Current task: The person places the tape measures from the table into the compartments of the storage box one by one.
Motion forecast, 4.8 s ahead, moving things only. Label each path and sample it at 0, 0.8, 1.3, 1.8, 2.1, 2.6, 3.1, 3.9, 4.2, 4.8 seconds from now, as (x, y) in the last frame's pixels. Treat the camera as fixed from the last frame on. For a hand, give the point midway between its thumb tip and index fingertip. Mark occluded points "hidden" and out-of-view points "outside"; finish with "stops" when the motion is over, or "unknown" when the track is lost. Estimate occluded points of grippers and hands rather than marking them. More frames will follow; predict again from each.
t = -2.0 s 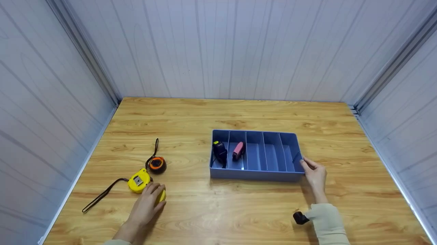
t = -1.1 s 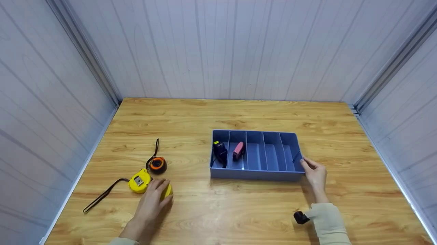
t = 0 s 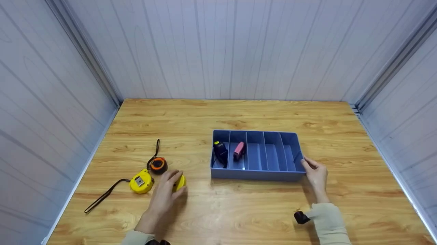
small yellow tape measure: (179, 182) (190, 176) (200, 172) (211, 167) (218, 164) (228, 161) (236, 156) (249, 150) (254, 148) (262, 146)
left hand: (182, 177) (195, 171) (203, 167) (215, 162) (221, 159) (231, 156) (240, 150) (253, 145) (258, 144) (265, 141)

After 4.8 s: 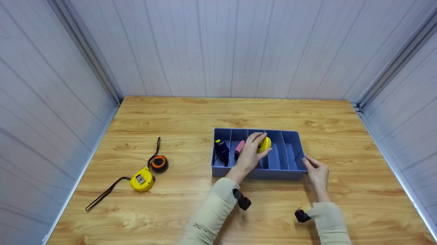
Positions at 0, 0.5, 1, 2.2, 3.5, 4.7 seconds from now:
small yellow tape measure: (264, 144) (265, 146) (263, 147) hidden (254, 148) (254, 148)
left hand: (267, 140) (267, 141) (265, 140) (265, 144) (256, 145) (227, 139)

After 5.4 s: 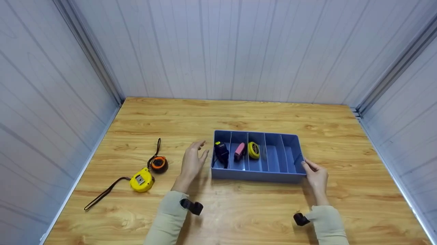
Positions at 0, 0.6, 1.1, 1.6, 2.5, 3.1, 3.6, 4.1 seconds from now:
orange and black tape measure: (159, 164) (159, 164) (159, 164) (160, 163) (161, 162) (161, 161) (165, 157) (172, 154)
left hand: (205, 144) (189, 147) (176, 151) (168, 155) (162, 158) (161, 158) (165, 153) (172, 150)

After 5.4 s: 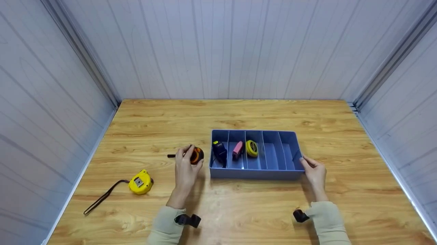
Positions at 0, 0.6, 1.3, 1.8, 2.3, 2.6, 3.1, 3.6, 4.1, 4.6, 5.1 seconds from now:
orange and black tape measure: (195, 155) (210, 154) (227, 154) (238, 151) (247, 149) (252, 149) (261, 151) (268, 150) (275, 150) stops
left hand: (196, 151) (211, 150) (229, 149) (240, 146) (248, 145) (254, 147) (263, 148) (270, 147) (278, 147) stops

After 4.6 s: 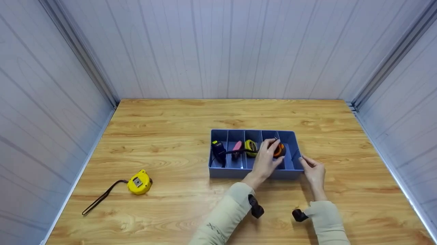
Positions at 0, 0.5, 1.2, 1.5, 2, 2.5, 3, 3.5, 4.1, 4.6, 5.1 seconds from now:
orange and black tape measure: (277, 150) (276, 149) (275, 150) (275, 153) (275, 156) (275, 159) stops
left hand: (280, 147) (279, 147) (278, 149) (277, 152) (275, 158) (276, 154) (276, 151) (272, 151) (263, 151) (251, 152) (238, 153)

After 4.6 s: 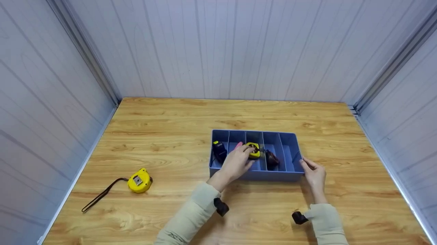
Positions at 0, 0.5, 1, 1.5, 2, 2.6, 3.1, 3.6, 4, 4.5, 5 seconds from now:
left hand: (252, 153) (239, 154) (227, 155) (212, 155) (197, 158) (177, 163) (162, 166) (151, 169) (147, 173) (144, 175) (144, 176)

